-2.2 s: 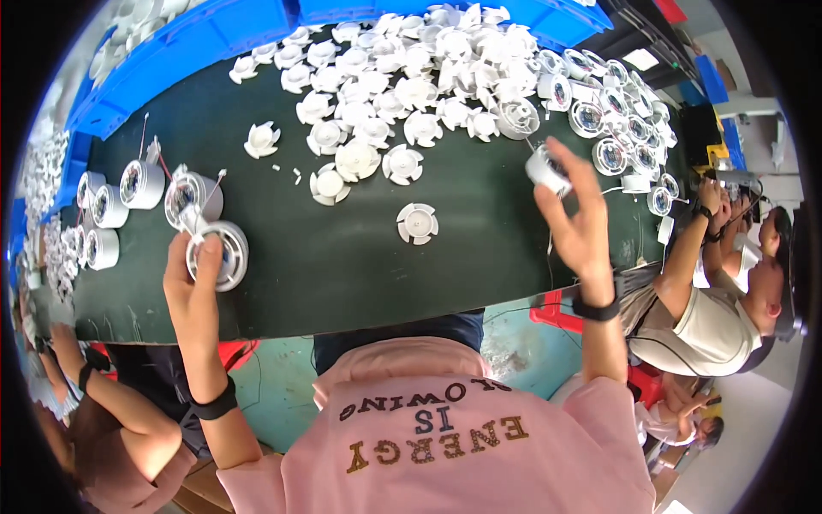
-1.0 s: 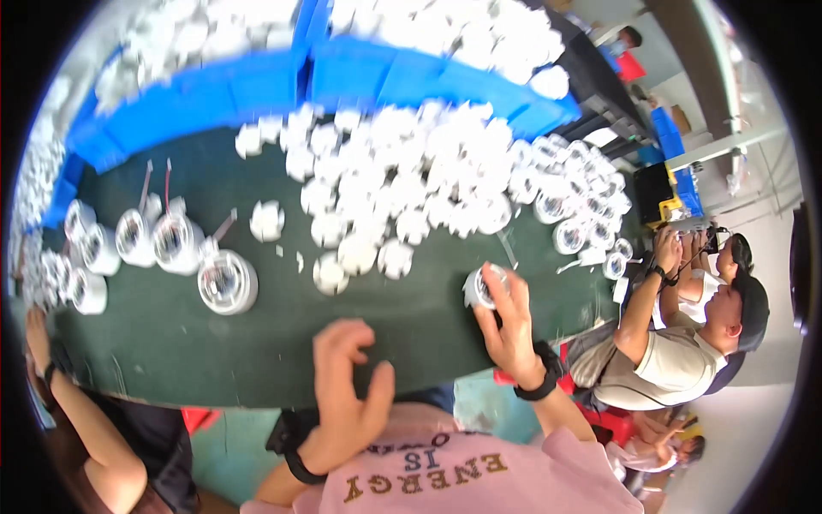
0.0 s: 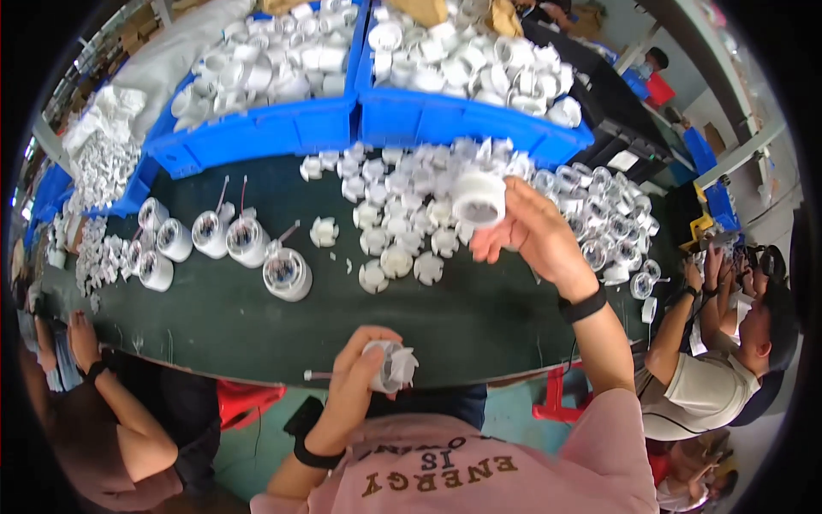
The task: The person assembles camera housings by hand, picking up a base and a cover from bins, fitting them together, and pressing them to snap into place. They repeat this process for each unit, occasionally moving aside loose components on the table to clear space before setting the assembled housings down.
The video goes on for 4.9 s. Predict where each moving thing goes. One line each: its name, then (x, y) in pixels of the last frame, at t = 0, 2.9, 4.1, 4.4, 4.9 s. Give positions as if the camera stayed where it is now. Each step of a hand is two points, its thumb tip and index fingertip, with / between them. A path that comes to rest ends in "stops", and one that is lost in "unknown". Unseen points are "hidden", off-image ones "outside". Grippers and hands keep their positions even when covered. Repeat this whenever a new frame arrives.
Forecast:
round white wired base: (381, 366) (480, 376) (461, 360) (442, 364) (433, 376)
white ring cover: (479, 200) (480, 355) (437, 350) hidden hidden
white outer housing with bracket: hidden (292, 82) (379, 244) (417, 358) (417, 375)
left hand: (373, 344)/(394, 338) (293, 71)/(274, 82) (371, 213)/(376, 182) (416, 351)/(419, 320) (427, 385)/(420, 337)
right hand: (513, 184)/(486, 198) (451, 375)/(502, 324) (444, 389)/(475, 322) (431, 395)/(449, 327) (421, 414)/(434, 341)

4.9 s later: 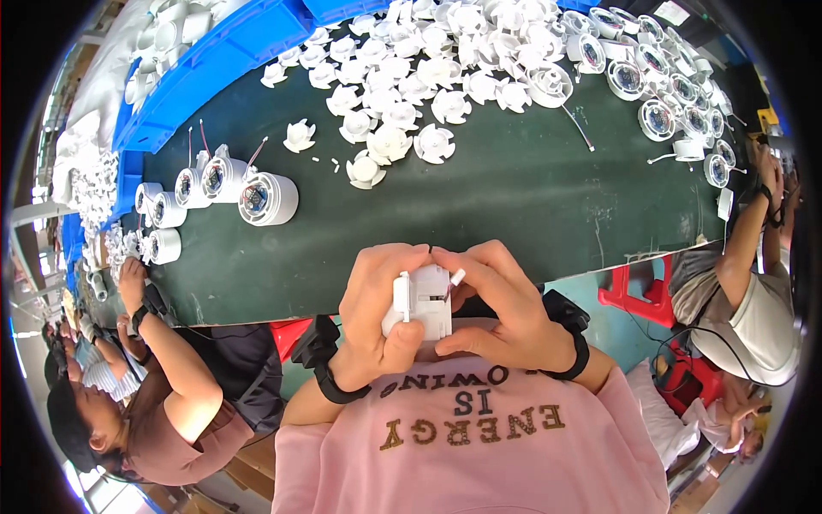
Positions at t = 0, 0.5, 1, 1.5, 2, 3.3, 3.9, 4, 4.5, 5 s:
round white wired base: (443, 302) (454, 272) (304, 217) (257, 205) stops
white outer housing with bracket: (419, 303) (421, 263) (300, 214) (270, 205) stops
round white wired base: (550, 85) (550, 85) (554, 90) (588, 111) (598, 141) (392, 217) (337, 245) (346, 248) (395, 269) (402, 291)
white fan blade: hidden hidden hidden hidden (580, 148) hidden (369, 231) (380, 227) hidden hidden
white ring cover: hidden hidden hidden hidden hidden hidden (395, 265) (400, 256) (438, 264) (441, 293)
white fan blade: (434, 144) (434, 144) (434, 144) (478, 143) (516, 144) (499, 153) stops
left hand: (424, 324)/(419, 250) (461, 288)/(403, 204) (289, 207)/(293, 191) (484, 185)/(495, 144) (516, 144)/(500, 142) (387, 213)/(394, 173) (331, 213)/(351, 206) (349, 219)/(363, 208) (378, 249)/(403, 227) (407, 294)/(416, 240)
right hand: (435, 349)/(440, 252) (446, 301)/(457, 227) (550, 97)/(555, 56) (587, 107)/(598, 98) (608, 147)/(607, 119) (432, 94)/(405, 70) (385, 291)/(397, 249) (387, 285)/(391, 240) (443, 279)/(437, 216) (441, 313)/(437, 235)

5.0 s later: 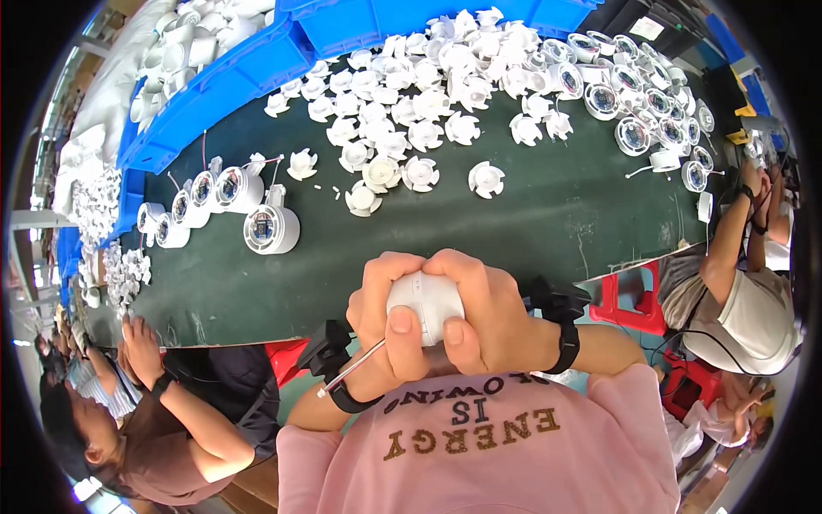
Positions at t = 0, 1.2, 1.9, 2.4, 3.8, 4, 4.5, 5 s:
round white wired base: (406, 308) (520, 281) (463, 285) (455, 302) (270, 237) stops
white ring cover: (442, 308) (519, 255) hidden hidden hidden hidden hidden hidden
white outer housing with bracket: hidden (233, 36) (416, 287) (429, 307) (280, 237) stops
left hand: (413, 308)/(417, 263) (231, 14)/(239, 24) (477, 317)/(442, 225) (455, 323)/(441, 267) (270, 244)/(244, 226) (334, 286)/(308, 259) (368, 290)/(352, 260) (376, 286)/(360, 256)
right hand: (442, 326)/(436, 258) (506, 293)/(541, 244) (456, 320)/(469, 245) (459, 327)/(454, 258) (582, 132)/(575, 108) (580, 142)/(576, 113) (585, 146)/(581, 119) (573, 149)/(563, 119)

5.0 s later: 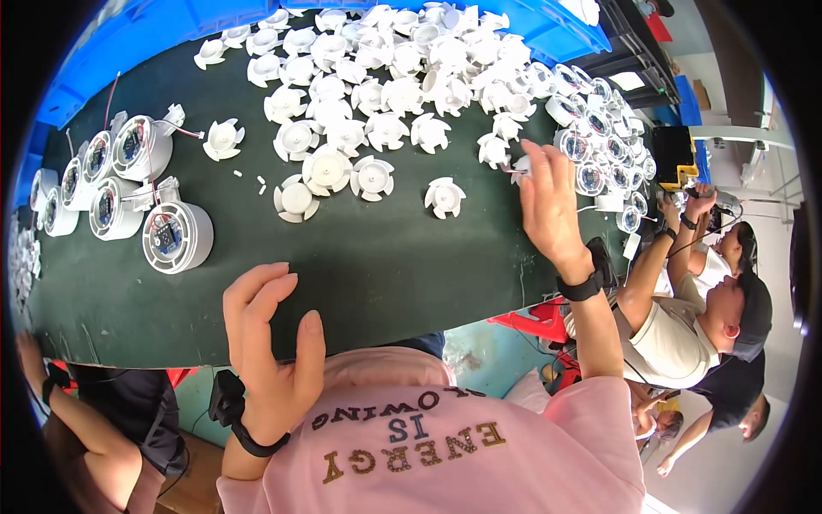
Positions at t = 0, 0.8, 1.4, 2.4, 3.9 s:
round white wired base: (527, 170) (331, 339) (324, 324) (365, 337) (482, 296)
white fan blade: (518, 176) (363, 333) (349, 314) hidden hidden
white ring cover: hidden (588, 14) (459, 221) (408, 335) (467, 284)
left hand: (304, 315)/(289, 280) (355, 330)/(352, 303) (287, 290)/(335, 276) (374, 314)/(378, 289) (176, 15)/outside
right hand: (529, 175)/(528, 144) (583, 14)/(601, 14) (508, 209)/(468, 218) (387, 383)/(410, 308) (445, 300)/(487, 261)

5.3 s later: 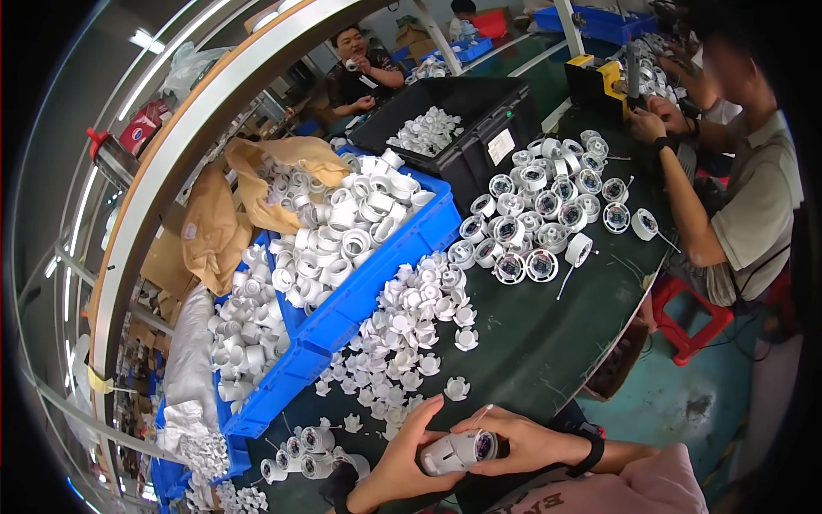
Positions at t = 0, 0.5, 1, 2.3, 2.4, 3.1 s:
round white wired base: (483, 446) (473, 444) (458, 461) (359, 469) (358, 470) (330, 469)
white outer housing with bracket: (441, 456) (446, 449) (436, 465) (357, 467) (356, 468) (335, 469)
round white wired base: (541, 266) (541, 266) (541, 266) (541, 268) (540, 268) (491, 338)
left hand: (459, 476)/(441, 399) (433, 447)/(435, 429) (433, 466)/(439, 440) (361, 466)/(353, 454) (358, 466)/(351, 455) (462, 435)/(444, 413)
right hand: (476, 470)/(458, 423) (475, 462)/(464, 419) (474, 490)/(457, 432) (550, 281)/(535, 255) (549, 283)/(535, 259) (505, 338)/(484, 317)

